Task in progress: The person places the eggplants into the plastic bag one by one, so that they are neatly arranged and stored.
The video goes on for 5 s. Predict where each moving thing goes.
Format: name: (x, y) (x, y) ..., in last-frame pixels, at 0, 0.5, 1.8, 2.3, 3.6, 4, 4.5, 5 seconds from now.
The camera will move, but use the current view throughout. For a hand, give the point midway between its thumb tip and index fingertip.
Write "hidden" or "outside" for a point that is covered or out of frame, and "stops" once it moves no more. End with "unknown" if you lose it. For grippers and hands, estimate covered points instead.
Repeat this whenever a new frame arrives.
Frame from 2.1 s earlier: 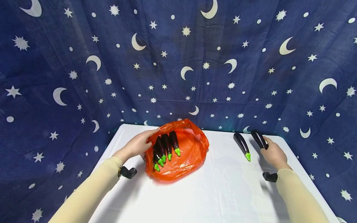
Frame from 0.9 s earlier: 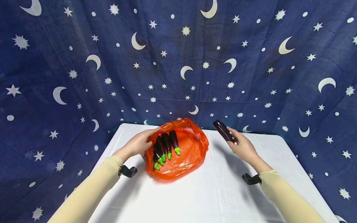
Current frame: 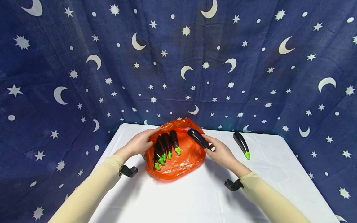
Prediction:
dark purple eggplant with green stem: (200, 139) (188, 142) (182, 137) stops
right hand: (205, 143) (191, 144) (184, 139) (183, 140) (183, 140) (183, 139) (190, 138) (219, 132)

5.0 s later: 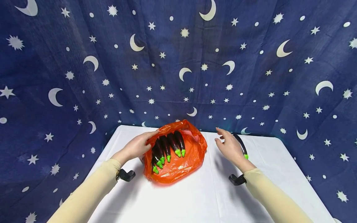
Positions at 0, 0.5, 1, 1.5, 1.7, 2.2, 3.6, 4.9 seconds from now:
right hand: (218, 134) (243, 137) (249, 145) stops

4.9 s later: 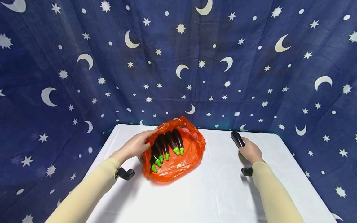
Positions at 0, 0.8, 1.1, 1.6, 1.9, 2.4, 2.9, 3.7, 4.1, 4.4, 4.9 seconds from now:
dark purple eggplant with green stem: (239, 142) (238, 142) (238, 141) (231, 133) (222, 129) (206, 129) (192, 135) (185, 138) stops
right hand: (245, 144) (244, 144) (245, 145) (236, 135) (227, 131) (211, 132) (197, 138) (187, 140) stops

